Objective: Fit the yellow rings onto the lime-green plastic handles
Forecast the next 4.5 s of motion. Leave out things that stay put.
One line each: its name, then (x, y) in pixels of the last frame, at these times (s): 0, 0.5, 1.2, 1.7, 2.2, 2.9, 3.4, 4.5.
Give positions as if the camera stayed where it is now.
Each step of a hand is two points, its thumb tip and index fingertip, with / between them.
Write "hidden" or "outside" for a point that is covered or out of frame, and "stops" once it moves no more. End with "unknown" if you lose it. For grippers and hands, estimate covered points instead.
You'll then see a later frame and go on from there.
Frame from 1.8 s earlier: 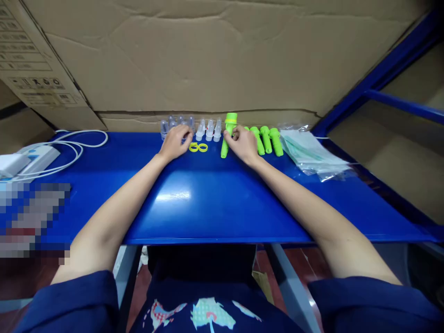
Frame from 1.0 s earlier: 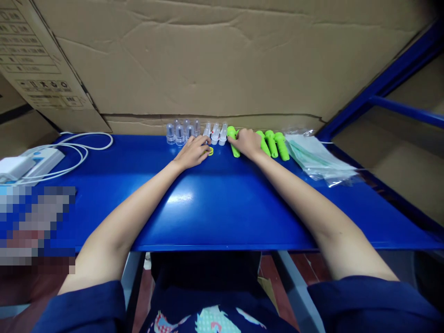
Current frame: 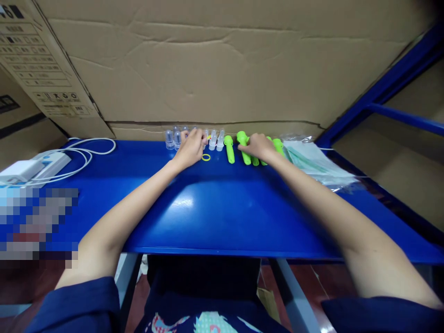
lime-green plastic handle: (244, 148) (231, 156) (217, 165) (215, 167) (212, 165) stops
yellow ring: (207, 138) (197, 155) (200, 164) (202, 164) (197, 162) (198, 167) stops
left hand: (205, 140)/(207, 142) (203, 156)/(194, 154) (202, 163)/(200, 160) (205, 164)/(197, 162) (202, 167)/(196, 161) stops
right hand: (239, 147)/(247, 148) (229, 163)/(234, 158) (218, 170)/(219, 162) (218, 172)/(218, 165) (215, 170)/(209, 157) (216, 172)/(207, 160) stops

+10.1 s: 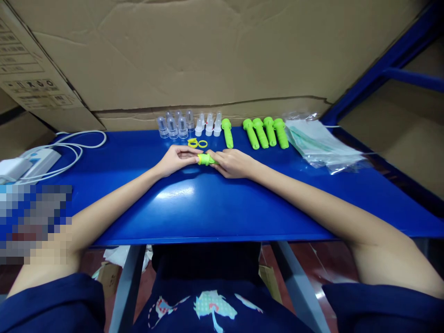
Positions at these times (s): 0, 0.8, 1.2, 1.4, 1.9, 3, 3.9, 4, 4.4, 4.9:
yellow ring: (198, 159) (201, 161) (200, 150) (201, 149) (203, 151) (206, 146) stops
left hand: (201, 161)/(202, 153) (204, 162)/(201, 153) (201, 149)/(199, 136) (202, 149)/(199, 136) (203, 149)/(201, 138) (204, 144)/(201, 141) (207, 149)/(202, 143) (207, 149)/(203, 143) (207, 145)/(208, 146) (204, 143)/(206, 152)
right hand: (211, 165)/(207, 154) (212, 167)/(206, 154) (208, 160)/(207, 147) (209, 160)/(205, 139) (211, 161)/(202, 146) (208, 157)/(207, 142) (206, 156)/(207, 143) (205, 155)/(207, 143) stops

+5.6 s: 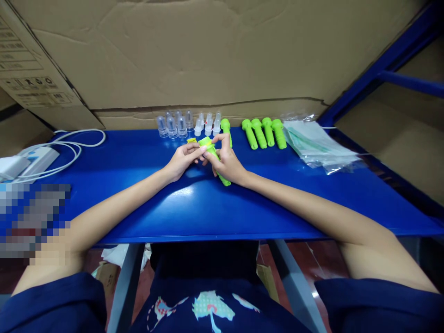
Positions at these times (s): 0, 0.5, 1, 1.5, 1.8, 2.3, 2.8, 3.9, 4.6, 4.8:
lime-green plastic handle: (216, 159) (216, 160) (214, 156) (215, 168) (214, 168) (215, 169) (215, 169) (214, 171) (208, 160) (208, 159)
yellow ring: (207, 145) (209, 146) (204, 142) (203, 151) (203, 151) (204, 152) (205, 152) (205, 154) (199, 146) (200, 144)
left hand: (208, 147)/(203, 151) (209, 148)/(204, 156) (206, 145)/(205, 149) (203, 141)/(207, 153) (202, 141)/(207, 154) (203, 143)/(206, 156) (204, 143)/(205, 157) (204, 141)/(206, 157) (197, 143)/(199, 144) (197, 145)/(202, 141)
right hand: (201, 153)/(207, 141) (202, 153)/(210, 140) (204, 157)/(206, 140) (202, 165)/(206, 148) (200, 164)/(208, 149) (200, 166)/(208, 150) (201, 167)/(209, 151) (200, 164)/(207, 152) (201, 162)/(207, 146) (202, 162)/(206, 145)

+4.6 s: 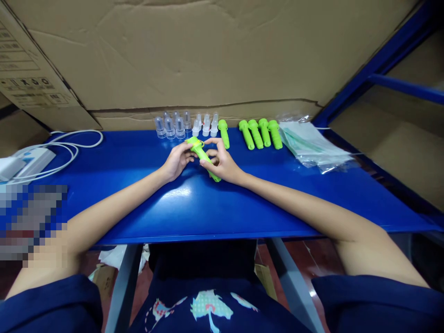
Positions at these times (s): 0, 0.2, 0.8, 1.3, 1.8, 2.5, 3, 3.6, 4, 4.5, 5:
lime-green plastic handle: (206, 160) (206, 160) (208, 159) (208, 160) (209, 160) (208, 158) (207, 157) (209, 151) (207, 156) stops
yellow ring: (197, 146) (198, 145) (200, 145) (200, 146) (201, 145) (201, 143) (200, 143) (202, 137) (197, 143) stops
left hand: (195, 144)/(196, 144) (195, 145)/(200, 142) (201, 147)/(202, 145) (200, 145)/(202, 147) (201, 148)/(203, 147) (198, 145)/(199, 142) (198, 145)/(198, 143) (195, 145)/(196, 135) (198, 144)/(191, 144) (198, 145)/(192, 144) (200, 154)/(192, 145)
right hand: (199, 162)/(205, 146) (200, 163)/(204, 146) (200, 161)/(200, 139) (200, 162)/(202, 145) (200, 162)/(203, 138) (199, 159)/(205, 143) (200, 157)/(201, 143) (208, 147)/(204, 131) (207, 150)/(198, 140) (208, 150)/(198, 141) (208, 148)/(201, 136)

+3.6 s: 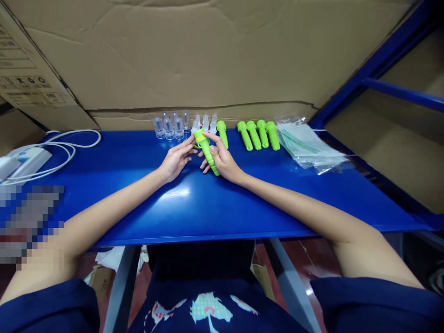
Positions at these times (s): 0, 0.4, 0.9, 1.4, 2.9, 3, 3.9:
left hand: (194, 146)/(195, 136) (197, 145)/(190, 145) (197, 145)/(191, 144) (199, 155)/(191, 145) (199, 157)/(196, 144) (199, 157)/(197, 143) (198, 159)/(200, 141)
right hand: (207, 147)/(203, 132) (206, 150)/(197, 141) (207, 150)/(197, 142) (207, 149)/(199, 136) (198, 160)/(204, 140) (199, 158)/(205, 138) (209, 145)/(206, 139)

